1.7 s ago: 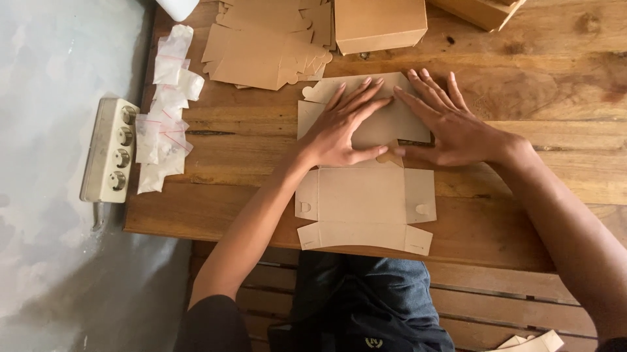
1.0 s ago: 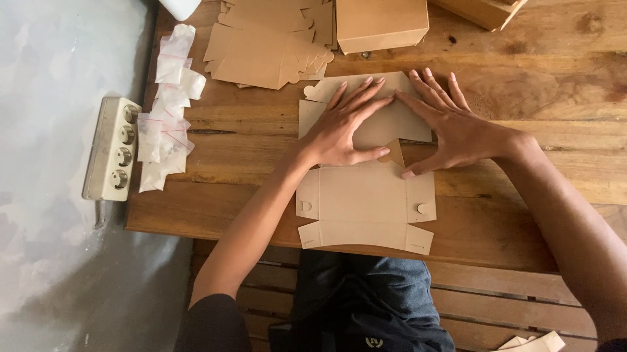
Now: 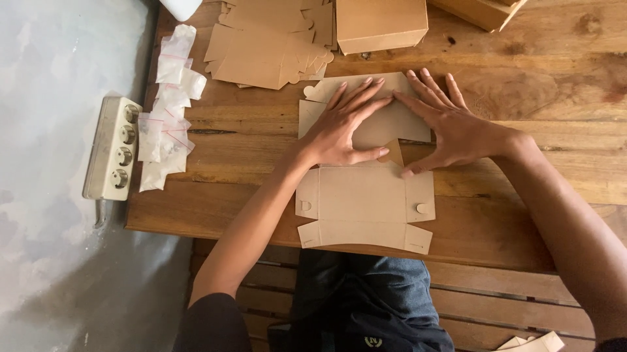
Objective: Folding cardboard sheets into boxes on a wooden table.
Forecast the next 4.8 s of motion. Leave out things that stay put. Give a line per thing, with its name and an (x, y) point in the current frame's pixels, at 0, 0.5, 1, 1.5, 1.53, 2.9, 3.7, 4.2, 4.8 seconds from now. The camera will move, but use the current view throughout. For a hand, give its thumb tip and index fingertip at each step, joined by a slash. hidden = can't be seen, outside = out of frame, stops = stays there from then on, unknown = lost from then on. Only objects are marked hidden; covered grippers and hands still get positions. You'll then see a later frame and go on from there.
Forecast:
left hand: (388, 153)/(392, 98) (385, 148)/(392, 99) (385, 147)/(392, 99) (384, 148)/(392, 100) (384, 148)/(392, 100) (385, 148)/(392, 100) (322, 120)/(316, 117) (303, 160)/(296, 155) (306, 153)/(301, 147)
right hand: (406, 179)/(391, 88) (388, 143)/(390, 88) (395, 157)/(392, 87) (390, 141)/(392, 87) (389, 136)/(393, 86) (395, 154)/(394, 86) (388, 133)/(392, 92) (369, 158)/(360, 112) (368, 157)/(361, 112)

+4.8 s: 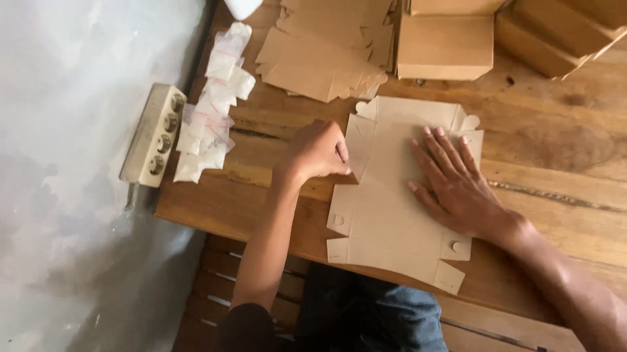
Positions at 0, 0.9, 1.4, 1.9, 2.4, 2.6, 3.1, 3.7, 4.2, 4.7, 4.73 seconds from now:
left hand: (347, 173)/(343, 166) (374, 173)/(379, 160) (373, 175)/(376, 147) (373, 175)/(354, 128) (375, 160)/(339, 125) (380, 150)/(345, 112) (371, 186)/(333, 152) (382, 145)/(347, 111) (367, 192)/(327, 159) (381, 155)/(340, 123) (382, 151)/(342, 119)
right hand: (412, 189)/(412, 143) (415, 191)/(394, 170) (402, 201)/(382, 174) (403, 206)/(384, 176) stops

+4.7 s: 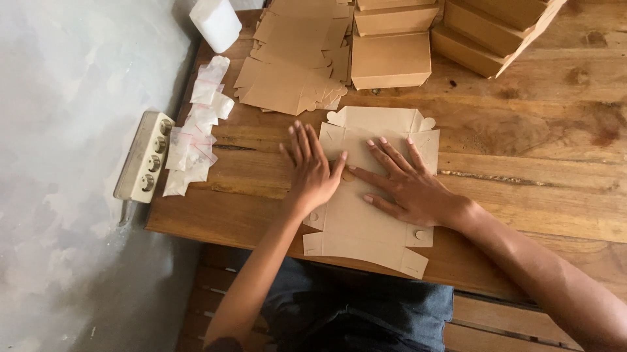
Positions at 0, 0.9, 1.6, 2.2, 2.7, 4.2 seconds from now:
left hand: (345, 151)/(309, 127) (337, 179)/(296, 159) (341, 166)/(301, 142) (347, 164)/(311, 132) (330, 179)/(338, 170) (402, 157)/(375, 156)
right hand: (366, 200)/(352, 174) (368, 200)/(353, 173) (367, 200)/(353, 174) (370, 196)/(354, 171) (418, 184)/(404, 172) (414, 171)/(402, 169)

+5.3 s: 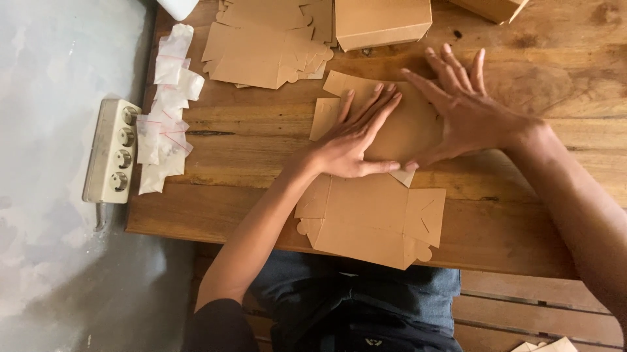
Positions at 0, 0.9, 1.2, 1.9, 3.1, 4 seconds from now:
right hand: (412, 172)/(401, 68) (420, 161)/(415, 58) (396, 197)/(380, 87) (413, 173)/(409, 66) (395, 200)/(381, 91) (401, 189)/(388, 84)

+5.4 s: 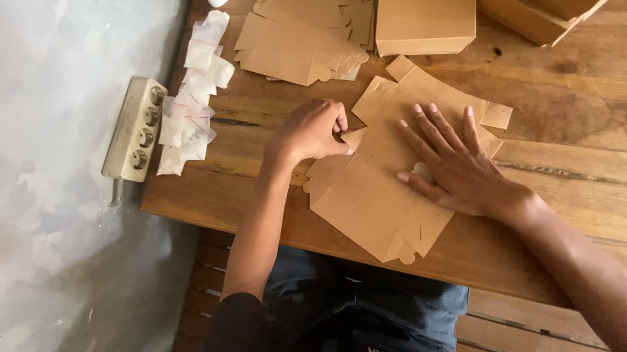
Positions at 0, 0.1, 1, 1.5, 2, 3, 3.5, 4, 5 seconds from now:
flat die-cut cardboard box blank: (397, 162) (396, 162) (424, 172) (436, 190) stops
left hand: (347, 153)/(342, 132) (348, 153)/(342, 132) (377, 159)/(378, 150) (385, 170)/(396, 131) (391, 196)/(391, 128) (393, 193)/(401, 86) (398, 202)/(408, 86) (387, 178)/(382, 70) (385, 179)/(382, 69)
right hand: (400, 179)/(398, 119) (402, 175)/(398, 119) (413, 164)/(408, 116) (403, 190)/(400, 117) (403, 191)/(402, 119) (407, 189)/(401, 120) (406, 182)/(402, 117) stops

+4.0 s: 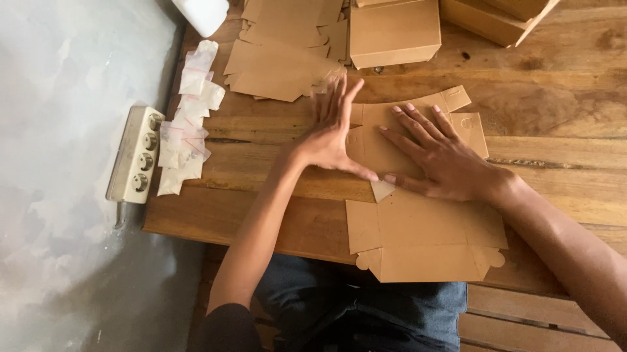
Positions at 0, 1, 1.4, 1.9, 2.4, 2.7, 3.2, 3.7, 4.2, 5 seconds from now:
left hand: (374, 181)/(357, 81) (372, 182)/(357, 80) (394, 214)/(398, 104) (371, 177)/(354, 77) (398, 215)/(400, 106) (381, 189)/(368, 85) (378, 187)/(364, 85) (385, 198)/(377, 93) (371, 180)/(356, 83) (398, 199)/(396, 104)
right hand: (388, 182)/(377, 123) (390, 182)/(379, 125) (389, 184)/(381, 123) (390, 181)/(378, 124) (389, 183)/(380, 125) (390, 182)/(378, 124) (390, 181)/(379, 124) (389, 182)/(378, 124) (390, 180)/(379, 125) (443, 188)/(414, 129)

